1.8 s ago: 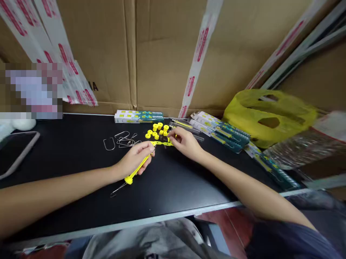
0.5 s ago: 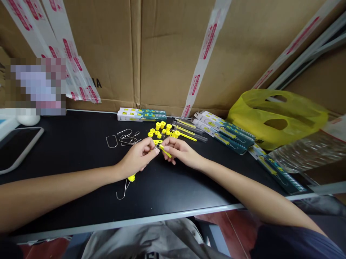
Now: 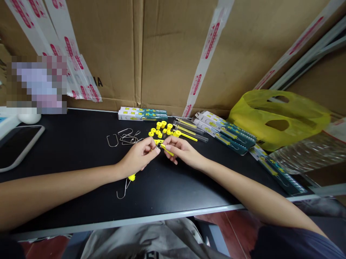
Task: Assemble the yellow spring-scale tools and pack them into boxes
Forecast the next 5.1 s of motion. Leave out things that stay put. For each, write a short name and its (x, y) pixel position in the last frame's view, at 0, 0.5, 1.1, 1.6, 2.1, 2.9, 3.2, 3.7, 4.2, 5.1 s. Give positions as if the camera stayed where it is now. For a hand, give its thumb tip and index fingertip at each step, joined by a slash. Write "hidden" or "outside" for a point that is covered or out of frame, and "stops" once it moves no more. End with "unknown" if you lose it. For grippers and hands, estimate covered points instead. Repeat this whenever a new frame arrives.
yellow plunger rod with spring and hook: (132, 176) (132, 176) (133, 177) (132, 177) (134, 176) (133, 176) (136, 175) (135, 175) (142, 168) (143, 167)
clear plastic scale tube: hidden hidden hidden hidden hidden hidden hidden hidden (196, 129) (187, 124)
left hand: (160, 150)/(153, 153) (160, 149)/(153, 152) (161, 150)/(153, 153) (161, 151)/(153, 154) (160, 149)/(153, 153) (161, 151)/(153, 155) (162, 152)/(155, 155) (160, 151)/(157, 158) (161, 149)/(159, 159) (165, 149)/(166, 154)
right hand: (164, 146)/(164, 148) (164, 147)/(164, 147) (165, 149)/(166, 150) (164, 149)/(169, 152) (163, 148)/(165, 149) (163, 153)/(166, 152) (162, 154)/(166, 151) (163, 155)/(167, 153) (168, 147)/(167, 149) (194, 135)/(192, 133)

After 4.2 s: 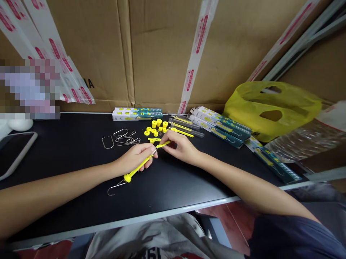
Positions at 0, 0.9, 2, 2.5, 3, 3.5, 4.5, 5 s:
yellow plunger rod with spring and hook: (139, 168) (140, 167) (138, 168) (140, 162) (146, 159) (152, 152) (164, 138) (165, 139)
flat yellow adjuster stem: (163, 145) (164, 142) (163, 142) (163, 140) (172, 134) (181, 129) (193, 115) (194, 116)
clear plastic scale tube: (190, 125) (182, 121) (173, 128) (170, 131) (174, 132) (182, 126) (195, 113) (187, 120)
left hand: (157, 147)/(156, 157) (160, 148)/(163, 153) (159, 150)/(154, 150) (150, 149)/(149, 146) (158, 150)/(153, 144) (158, 144)/(156, 145) (157, 149)/(152, 149) (156, 149)/(152, 153)
right hand: (163, 146)/(163, 147) (190, 132)/(188, 129) (170, 133)/(174, 128) (166, 136)/(166, 133) (165, 142)/(162, 138) (166, 140)/(164, 138) (177, 124)/(177, 123) (168, 139)/(168, 132)

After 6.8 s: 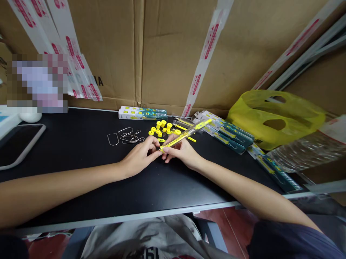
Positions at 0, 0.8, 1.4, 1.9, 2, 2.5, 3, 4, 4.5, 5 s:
yellow plunger rod with spring and hook: (170, 143) (165, 143) (162, 142) (156, 138) (153, 133) stops
flat yellow adjuster stem: (202, 124) (199, 129) (201, 133) (193, 130) (186, 119) (185, 120) (185, 121) (185, 122) (184, 122) (183, 124)
clear plastic scale tube: (184, 135) (181, 136) (179, 138) (172, 134) (167, 127) stops
left hand: (162, 152)/(160, 149) (157, 150)/(165, 144) (160, 144)/(159, 152) (155, 135)/(151, 145) (151, 131)/(148, 141) stops
right hand: (162, 150)/(166, 146) (165, 141)/(165, 145) (163, 147)/(164, 143) (169, 144)/(166, 135) (176, 135)/(175, 129) (168, 146)/(166, 143) (191, 118)/(198, 116) (194, 118)/(196, 118) (193, 120)/(194, 117) (189, 121)/(193, 122)

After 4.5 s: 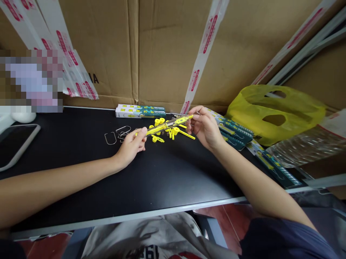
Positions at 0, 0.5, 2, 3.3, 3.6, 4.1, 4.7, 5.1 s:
flat yellow adjuster stem: (182, 119) (181, 121) (181, 119) (181, 121) (183, 125) stops
yellow end cap: (176, 130) (176, 130) (192, 115) (192, 115) (192, 123) (191, 125) (190, 122) (190, 122)
left hand: (148, 127)/(145, 140) (148, 128)/(145, 139) (148, 127)/(144, 140) (148, 128)/(145, 139) (151, 129)/(146, 140) (151, 130)/(146, 141) (152, 131)/(151, 143) (152, 130)/(150, 142)
right hand: (192, 117)/(193, 114) (187, 118)/(191, 119) (195, 111)/(193, 110) (193, 114)/(196, 115) (191, 115)/(195, 125) (189, 117)/(191, 129) (191, 116)/(191, 123) (191, 117)/(191, 122)

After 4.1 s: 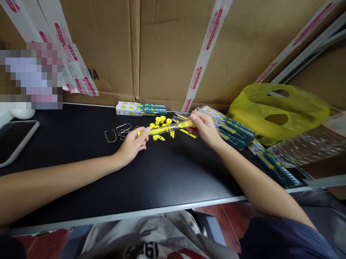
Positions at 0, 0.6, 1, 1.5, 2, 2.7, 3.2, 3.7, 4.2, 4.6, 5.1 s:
flat yellow adjuster stem: (184, 124) (184, 122) (184, 122) (183, 123) (182, 125) (181, 126) (179, 128) (180, 126) (181, 127) (181, 125) (177, 121)
yellow end cap: (192, 123) (192, 120) (191, 120) (193, 121) (189, 123) (187, 125) (184, 127) (186, 126) (186, 126) (190, 123) (186, 120)
left hand: (152, 128)/(147, 139) (153, 129)/(151, 141) (153, 128)/(151, 140) (151, 128)/(150, 140) (150, 129)/(145, 131) (152, 131)/(146, 131) (139, 120)/(146, 130) (140, 122)/(150, 127) (151, 128)/(151, 132) (152, 128)/(150, 132) (148, 125)/(147, 130)
right hand: (191, 114)/(193, 128) (193, 114)/(193, 121) (193, 115)/(193, 120) (194, 112)/(194, 120) (189, 116)/(191, 123) (187, 117)/(190, 124) (180, 120)/(185, 125) (183, 118)/(187, 124) (186, 117)/(184, 124) (188, 118)/(187, 119) (190, 114)/(185, 118)

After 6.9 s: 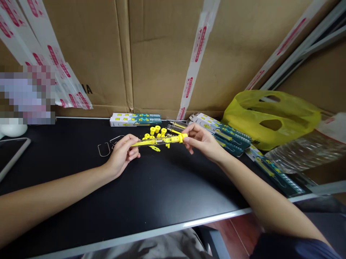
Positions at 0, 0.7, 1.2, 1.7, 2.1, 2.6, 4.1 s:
right hand: (184, 139)/(186, 134) (184, 140)/(185, 136) (183, 142)/(185, 136) (184, 137)/(185, 137) (186, 133)/(186, 141) (185, 134)/(185, 141) (183, 135)/(184, 143)

